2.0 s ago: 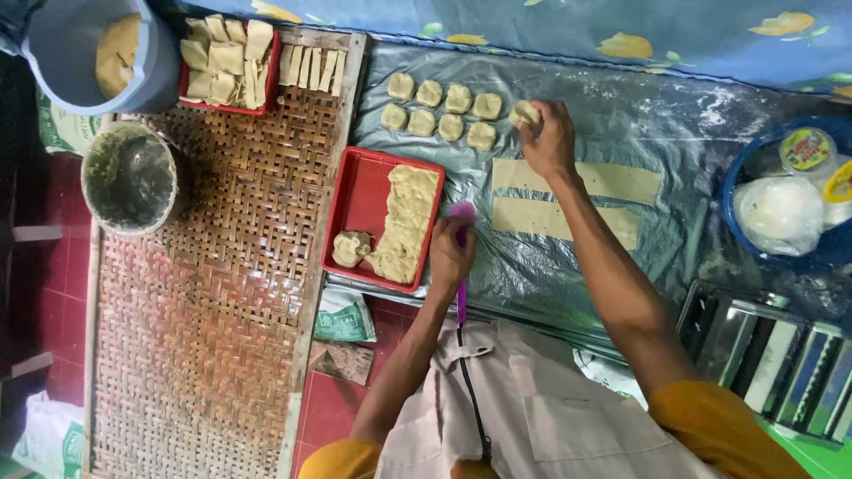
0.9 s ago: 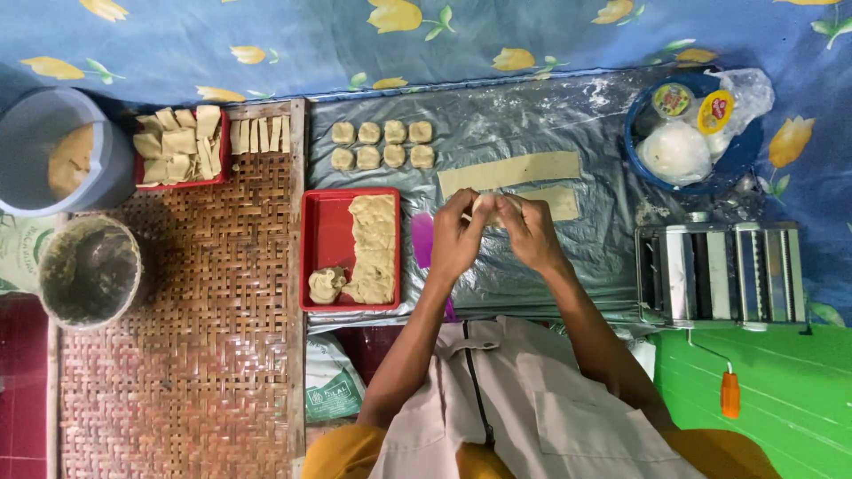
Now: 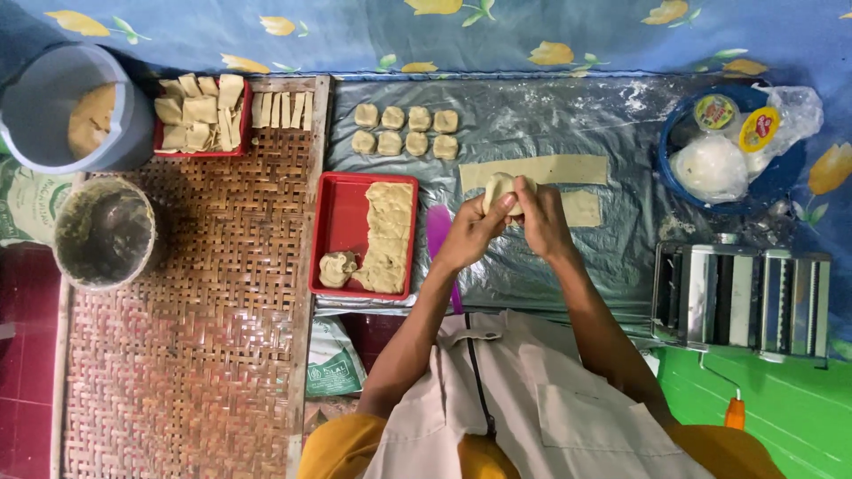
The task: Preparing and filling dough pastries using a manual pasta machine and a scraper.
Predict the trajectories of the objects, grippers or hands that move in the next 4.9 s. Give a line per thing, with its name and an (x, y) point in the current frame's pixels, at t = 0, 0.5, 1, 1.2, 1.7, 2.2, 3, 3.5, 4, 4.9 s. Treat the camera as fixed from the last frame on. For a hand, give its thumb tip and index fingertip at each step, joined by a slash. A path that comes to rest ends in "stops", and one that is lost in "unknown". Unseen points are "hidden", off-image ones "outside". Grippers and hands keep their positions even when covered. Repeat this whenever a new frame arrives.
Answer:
pale dough piece: (503, 192) (504, 193) (512, 194) (507, 195) (512, 199) (493, 199) (497, 209) (489, 207) (441, 231) (333, 252)
left hand: (510, 195)/(509, 222) (484, 188)/(484, 222) (505, 203)/(496, 234) (516, 210)/(501, 237) (508, 205)/(503, 194) (483, 182)/(487, 189) (503, 206)/(495, 208) (498, 197)/(492, 205) (442, 221)/(440, 223) (322, 235)/(335, 247)
right hand: (524, 180)/(509, 216) (503, 198)/(511, 226) (513, 186)/(511, 207) (515, 186)/(512, 206) (522, 179)/(518, 200) (518, 187)/(501, 211) (508, 195)/(512, 222) (500, 214)/(503, 229) (458, 245)/(463, 243) (370, 188)/(379, 182)

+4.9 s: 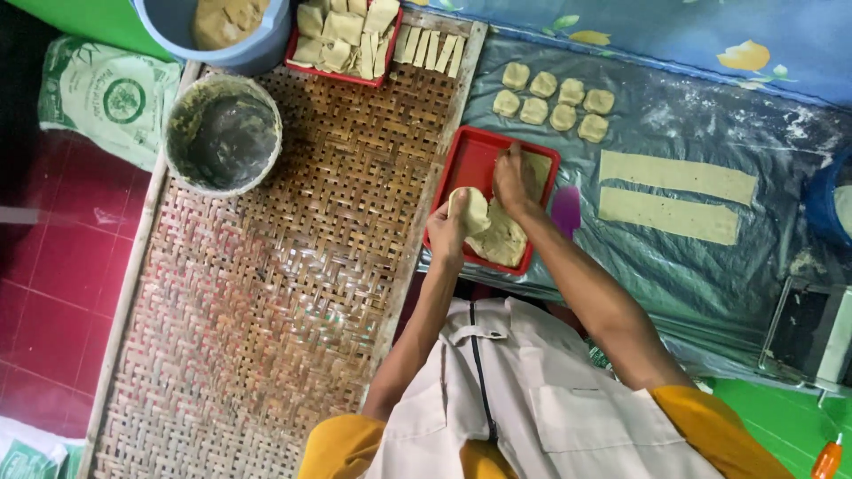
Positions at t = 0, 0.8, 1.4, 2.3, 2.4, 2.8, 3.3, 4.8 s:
pale dough piece: (469, 210) (471, 211) (484, 186) (502, 197) (506, 199) (508, 200) (506, 200) (510, 207)
small pinch of dough: hidden (499, 150) (499, 182) hidden hidden hidden hidden hidden
left hand: (464, 190)/(469, 206) (461, 194)/(467, 200) (489, 191)/(487, 180) (509, 198)/(505, 185) (507, 196)/(508, 184) (512, 199)/(510, 191) (518, 192)/(512, 192) (512, 203)/(506, 197)
right hand: (504, 153)/(507, 149) (498, 153)/(500, 144) (493, 193)/(502, 179) (509, 186)/(518, 185) (515, 183)/(522, 185) (515, 201)/(517, 184) (510, 223)/(520, 223) (523, 205)/(531, 226)

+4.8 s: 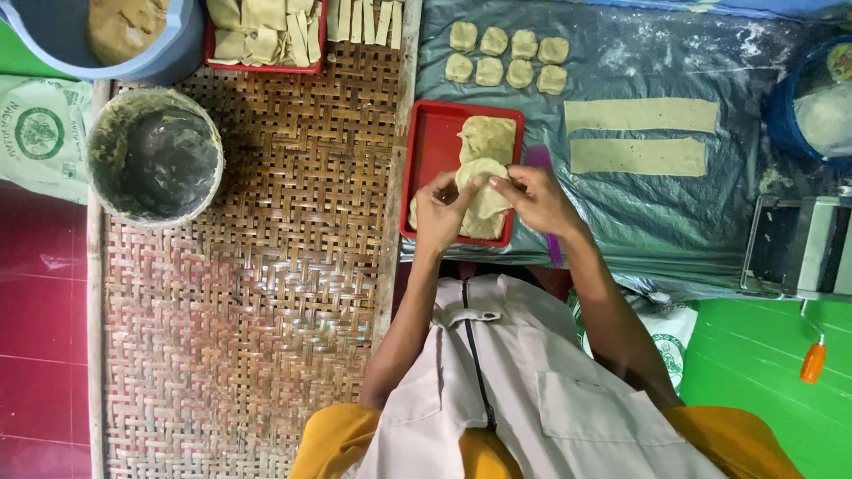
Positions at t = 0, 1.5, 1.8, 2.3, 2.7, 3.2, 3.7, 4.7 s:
pale dough piece: (483, 185) (553, 189) (600, 178) (652, 184) (688, 194) (694, 206) (697, 194) (670, 188)
left hand: (485, 181)/(477, 176) (559, 198)/(552, 168) (597, 178)/(582, 167) (664, 190)/(646, 165) (681, 195)/(691, 174) (701, 194)/(686, 216) (708, 196)/(691, 198) (664, 186)/(662, 181)
right hand: (495, 181)/(508, 201) (559, 199)/(560, 176) (608, 180)/(604, 177) (674, 207)/(671, 192) (698, 195)/(680, 211) (710, 195)/(690, 224) (706, 183)/(686, 211) (692, 189)/(677, 226)

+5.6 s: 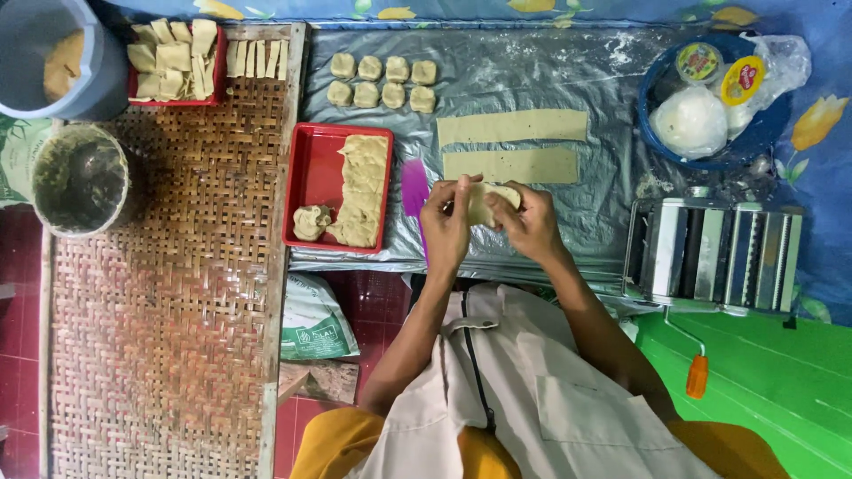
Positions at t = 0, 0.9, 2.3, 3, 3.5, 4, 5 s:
pale dough piece: (490, 202) (509, 194) (505, 192) (501, 198) (506, 187) (498, 185) (495, 187)
left hand: (466, 180)/(478, 183) (504, 194)/(500, 217) (500, 198)/(490, 199) (485, 179)/(489, 178) (505, 201)/(491, 191) (497, 199)/(480, 190) (499, 187)/(490, 177)
right hand: (487, 197)/(497, 218) (517, 178)/(512, 190) (510, 184)/(513, 201) (518, 178)/(506, 185) (519, 185)/(514, 191) (513, 199)/(514, 174) (503, 201)/(512, 187)

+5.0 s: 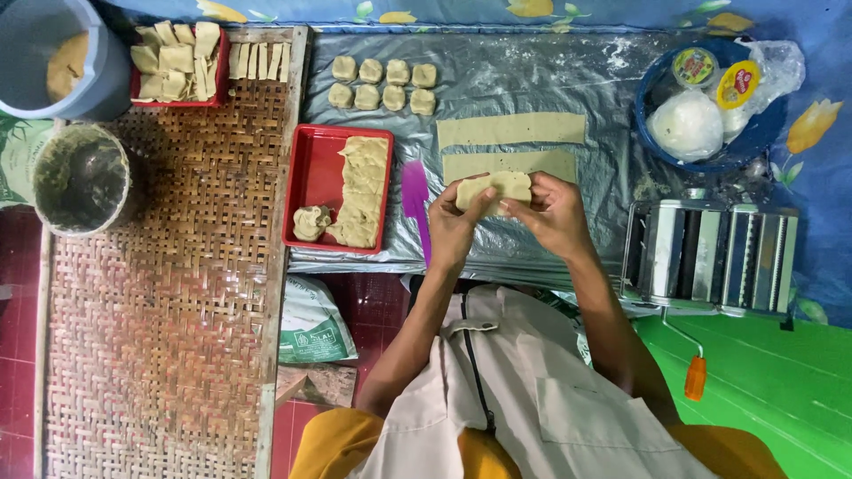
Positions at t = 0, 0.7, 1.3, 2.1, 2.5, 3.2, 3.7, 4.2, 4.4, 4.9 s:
pale dough piece: (494, 192) (497, 194) (502, 198) (511, 197) stops
left hand: (499, 190)/(489, 181) (491, 189)/(484, 181) (494, 196)/(489, 195) (497, 205)/(486, 180) (495, 209)/(490, 179) (501, 201)/(493, 188) (514, 206)/(495, 189) (520, 202)/(503, 181) (521, 211)/(498, 182) (519, 209)/(499, 180)
right hand: (502, 205)/(511, 192) (491, 218)/(508, 191) (513, 189)/(520, 195) (540, 177)/(534, 181) (529, 206)/(539, 173) (532, 198)/(536, 186) (524, 204)/(534, 195) (526, 201)/(524, 192) (528, 201)/(525, 194) (523, 200)/(522, 222)

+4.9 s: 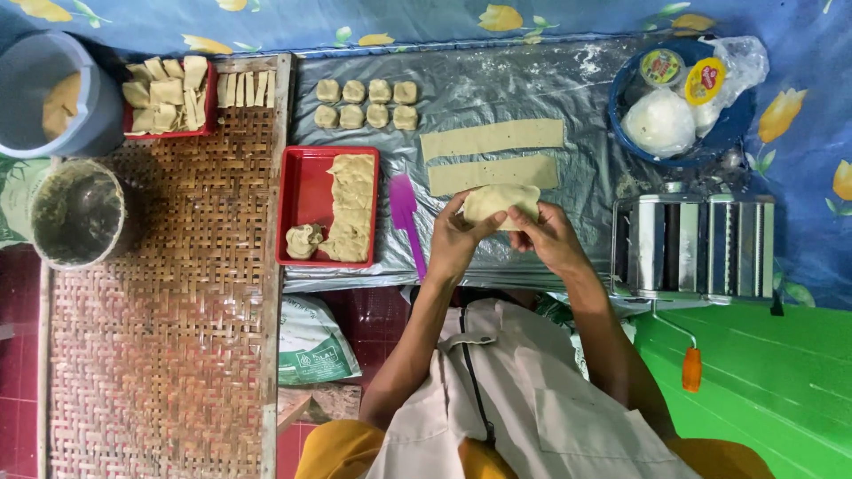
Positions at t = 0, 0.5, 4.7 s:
pale dough piece: (501, 205) (498, 210) (496, 184)
left hand: (506, 216)/(486, 190) (509, 221)/(489, 192) (497, 166)/(503, 166)
right hand: (511, 208)/(512, 229) (517, 209)/(514, 230) outside

